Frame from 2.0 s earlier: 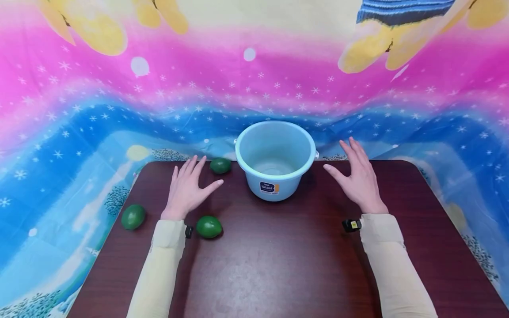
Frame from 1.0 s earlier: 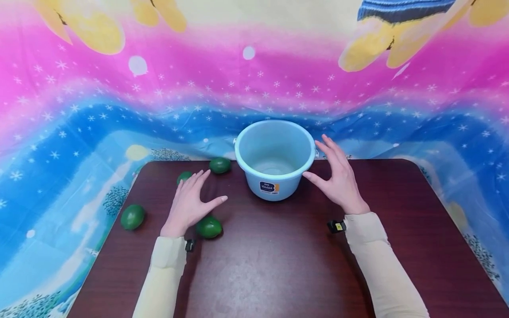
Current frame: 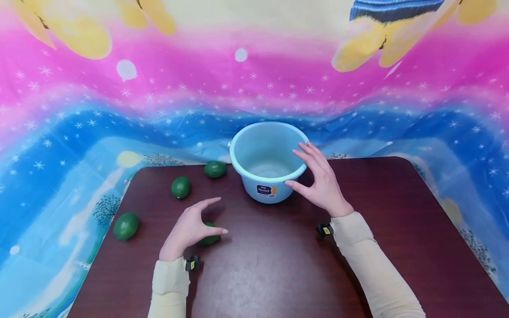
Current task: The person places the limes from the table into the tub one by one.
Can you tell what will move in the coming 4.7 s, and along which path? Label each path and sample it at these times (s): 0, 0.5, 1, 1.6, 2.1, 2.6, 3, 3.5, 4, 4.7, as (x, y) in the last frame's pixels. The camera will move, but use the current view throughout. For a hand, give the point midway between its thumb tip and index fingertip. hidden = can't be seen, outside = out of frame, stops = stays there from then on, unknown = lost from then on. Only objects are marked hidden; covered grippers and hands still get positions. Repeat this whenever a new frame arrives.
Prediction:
light blue plastic tub: (270, 162) (270, 161) (270, 161) (273, 165) (276, 172) (277, 175) (277, 176) (276, 178) (267, 195) (268, 196)
green lime: (208, 234) (207, 232) (207, 229) (202, 213) (201, 204) (201, 203) (202, 198) (202, 186) (197, 182) (196, 182)
left hand: (225, 216) (215, 229) (214, 231) (210, 213) (207, 205) (207, 203) (208, 198) (208, 186) (202, 181) (201, 181)
right hand: (293, 168) (295, 176) (295, 177) (300, 183) (304, 191) (307, 195) (308, 195) (306, 198) (302, 216) (282, 231)

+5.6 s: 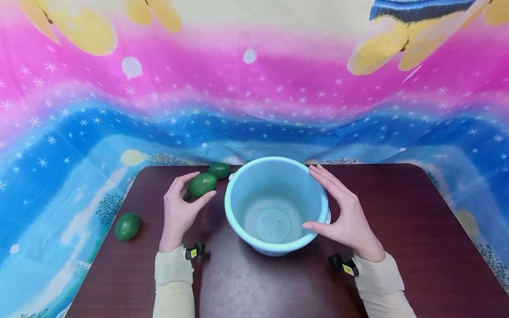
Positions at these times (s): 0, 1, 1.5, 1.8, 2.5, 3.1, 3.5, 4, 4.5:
green lime: (202, 185) (213, 182) (211, 181) (213, 181) (221, 180) (229, 183) (230, 184) (240, 189) (244, 190)
left hand: (209, 183) (216, 182) (213, 181) (215, 182) (223, 183) (230, 187) (231, 187) (243, 194) (246, 196)

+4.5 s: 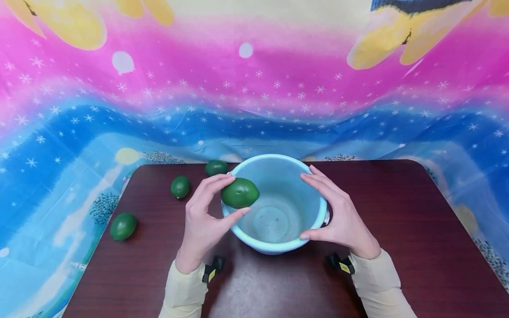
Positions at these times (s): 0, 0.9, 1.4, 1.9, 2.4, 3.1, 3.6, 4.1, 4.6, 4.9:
green lime: (240, 193) (252, 212) (291, 213) stops
left hand: (244, 195) (252, 202) (248, 200) (242, 194) (241, 193) (234, 195) (214, 188) (204, 184) (193, 181) (192, 181)

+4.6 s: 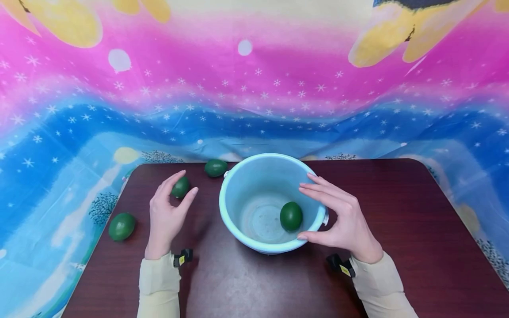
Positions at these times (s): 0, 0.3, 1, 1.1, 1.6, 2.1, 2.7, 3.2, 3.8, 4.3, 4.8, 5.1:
green lime: (181, 186) (181, 186) (181, 186) (181, 186) (181, 186) (181, 186) (181, 186) (184, 185) (190, 189) (192, 190) (191, 190) (190, 185)
left hand: (192, 181) (190, 181) (189, 181) (189, 181) (186, 181) (184, 181) (188, 182) (186, 187) (192, 190) (198, 190) (196, 190) (195, 186)

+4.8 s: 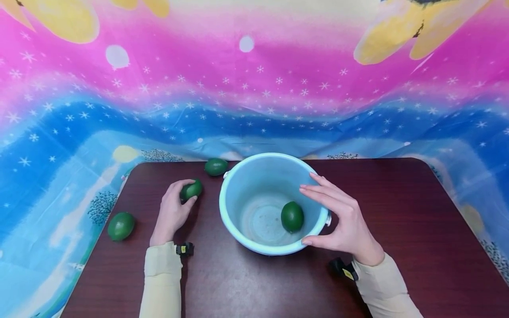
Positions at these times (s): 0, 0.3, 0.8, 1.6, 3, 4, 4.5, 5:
green lime: (191, 190) (190, 185) (188, 181) (191, 176) (195, 175) (205, 176) (209, 179) (215, 179)
left hand: (196, 189) (196, 186) (193, 181) (194, 177) (198, 178) (208, 181) (213, 184) (219, 186)

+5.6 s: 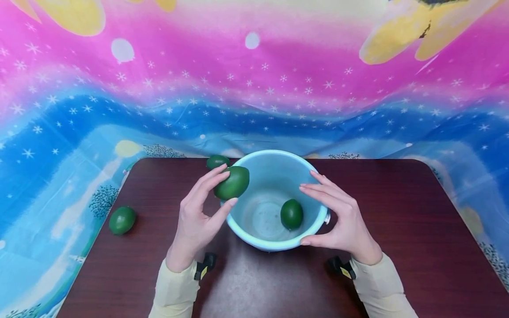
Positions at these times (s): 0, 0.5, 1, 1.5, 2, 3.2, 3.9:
green lime: (231, 183) (245, 191) (252, 197) (259, 201) (262, 204) (268, 209) (274, 230)
left hand: (234, 188) (249, 197) (256, 201) (263, 207) (267, 211) (273, 217) (273, 218)

